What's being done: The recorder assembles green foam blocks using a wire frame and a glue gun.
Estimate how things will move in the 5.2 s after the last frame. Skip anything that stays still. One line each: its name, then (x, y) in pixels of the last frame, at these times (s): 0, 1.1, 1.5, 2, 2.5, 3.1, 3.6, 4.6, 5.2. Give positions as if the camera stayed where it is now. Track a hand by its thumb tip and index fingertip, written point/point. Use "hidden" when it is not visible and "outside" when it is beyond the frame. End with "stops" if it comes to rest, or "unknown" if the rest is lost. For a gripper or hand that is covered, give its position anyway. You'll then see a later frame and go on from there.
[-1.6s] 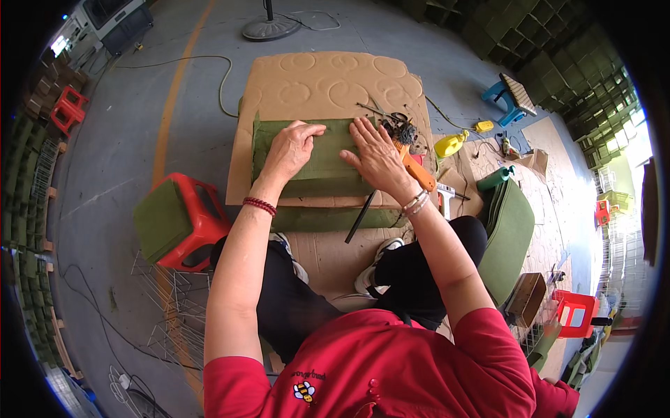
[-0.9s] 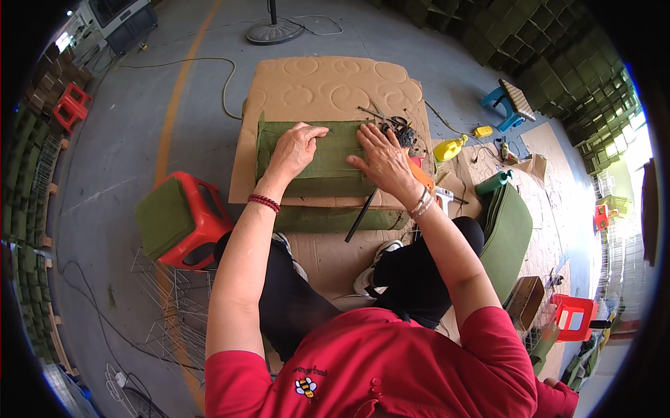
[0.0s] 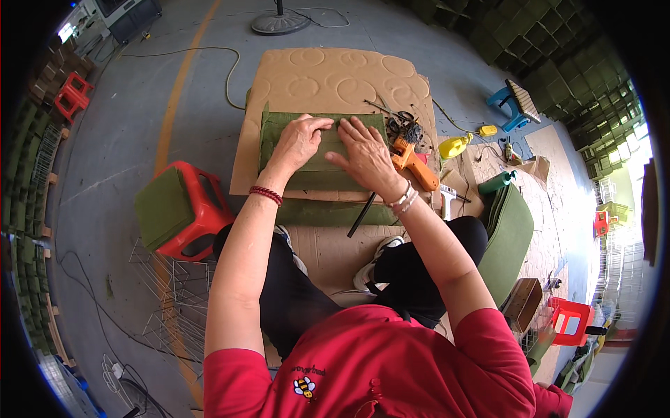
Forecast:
left hand: (317, 132)/(330, 120) (311, 131)/(324, 120) (312, 131)/(325, 120) (310, 133)/(323, 122) (306, 129)/(318, 119) (318, 150)/(310, 122) (244, 101)/(245, 95) (279, 111)/(263, 94) (336, 124)/(320, 95)
right hand: (329, 156)/(344, 127) (329, 169)/(340, 141) (333, 162)/(343, 135) (321, 175)/(338, 134) unknown

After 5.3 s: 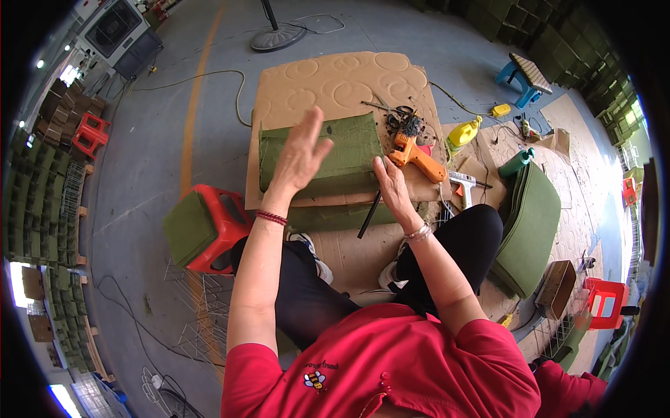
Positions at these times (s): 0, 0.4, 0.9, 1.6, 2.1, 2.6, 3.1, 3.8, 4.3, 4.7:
green mesh-covered box: (320, 156) (321, 156) (310, 155) (312, 131) (313, 132) (313, 133) (316, 123) (314, 132) (310, 130) (300, 132)
left hand: (335, 145)/(320, 116) (343, 148)/(329, 115) (254, 132)/(234, 132) (278, 145)/(274, 138) (300, 149)/(290, 144) (308, 145)/(295, 138) (308, 150)/(298, 137) (306, 151)/(299, 145) (318, 136)/(308, 138) (251, 96)/(254, 94)
right hand: (376, 158)/(376, 161) (375, 155)/(372, 162) (364, 144)/(356, 138) (346, 134)/(329, 122) (382, 124)/(372, 97) (445, 186)/(441, 175) (315, 195)/(310, 186) (454, 184)/(451, 178) (441, 192)/(440, 184) (439, 194)/(438, 185)

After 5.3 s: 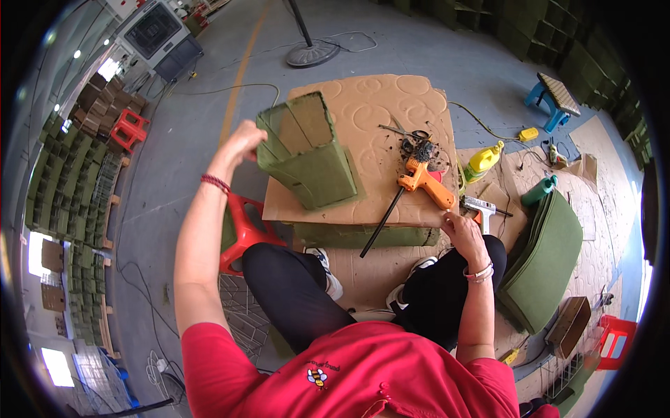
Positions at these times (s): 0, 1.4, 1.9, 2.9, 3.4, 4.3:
green mesh-covered box: (306, 153) (260, 161) (261, 141) (261, 141) (261, 139) (256, 164)
left hand: (267, 132)/(264, 138) (246, 177)/(245, 175) (225, 214)/(211, 210) (262, 163)/(258, 152) (268, 163)/(268, 156) (261, 172)/(248, 165)
right hand: (448, 228)/(450, 221) (454, 226)/(457, 223) (449, 226)/(452, 220) (467, 204)/(469, 203) (468, 203)/(471, 206) (460, 211)/(464, 208)

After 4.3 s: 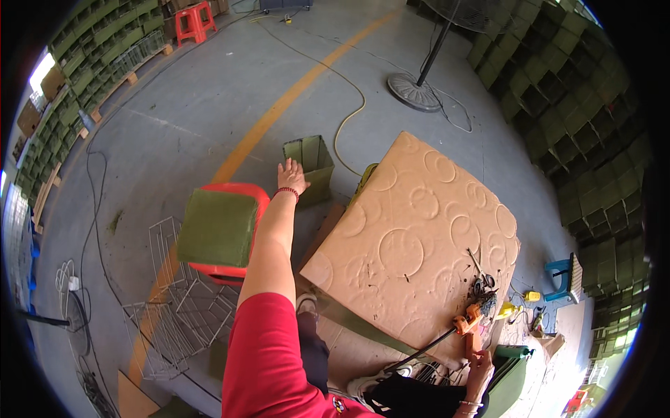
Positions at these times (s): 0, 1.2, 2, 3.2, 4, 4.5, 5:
bare metal wire frame: (207, 296) (210, 310) (320, 178) (418, 264) (426, 277) (389, 240) (369, 218)
left hand: (310, 183)/(301, 163) (223, 317)/(214, 307) (143, 187)/(167, 157) (383, 220)/(380, 220) (385, 221)/(389, 230) (337, 177)/(341, 178) (323, 182)/(324, 184)
right hand: (474, 356)/(478, 355) (497, 375)/(493, 378) (489, 380)/(489, 380) (518, 356)/(514, 348) (476, 267)/(480, 257) (485, 406)/(486, 405) (441, 411)/(446, 417)

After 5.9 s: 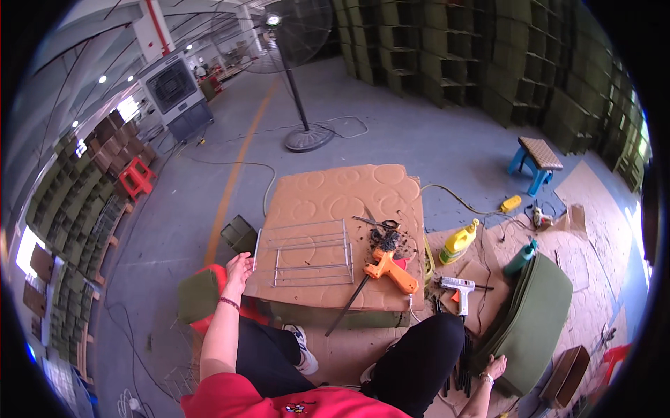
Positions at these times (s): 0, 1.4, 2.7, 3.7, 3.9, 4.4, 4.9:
bare metal wire frame: (306, 253) (288, 245) (309, 255) stops
green mesh sheet: (534, 319) (538, 334) (543, 248) (346, 143) (327, 154) (301, 196) (311, 202)
left hand: (244, 253)/(249, 254) (232, 246)/(237, 246) (421, 274)/(431, 254) (304, 144)/(308, 139) (282, 156)/(285, 154) (317, 169)/(310, 169) (298, 220)/(285, 222)
right hand: (492, 358)/(501, 359) (527, 356)/(527, 359) (553, 123)/(547, 123) (396, 110)/(385, 108) (406, 169)/(402, 170) (376, 252)/(370, 255) (376, 242)/(370, 245)

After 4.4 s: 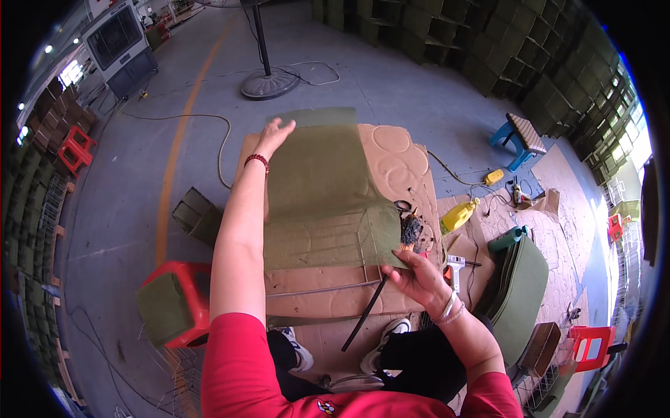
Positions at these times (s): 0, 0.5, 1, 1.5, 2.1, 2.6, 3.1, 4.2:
green mesh sheet: (319, 193) (316, 187) (313, 186) (302, 188) (309, 218) (307, 230) (309, 238) (306, 231)
left hand: (295, 126)/(282, 124) (275, 199)/(252, 198) (255, 207)/(246, 209) (215, 208)/(225, 195) (243, 279)/(250, 269) (238, 291)/(243, 281) (243, 301)/(249, 294) (266, 296)/(257, 282)
right hand: (400, 252)/(390, 254) (399, 239)/(391, 242) (385, 213)/(377, 216) (372, 215)/(365, 220) (382, 248)/(380, 254) (379, 255)/(378, 258) (384, 262)/(384, 264) (381, 249)/(384, 247)

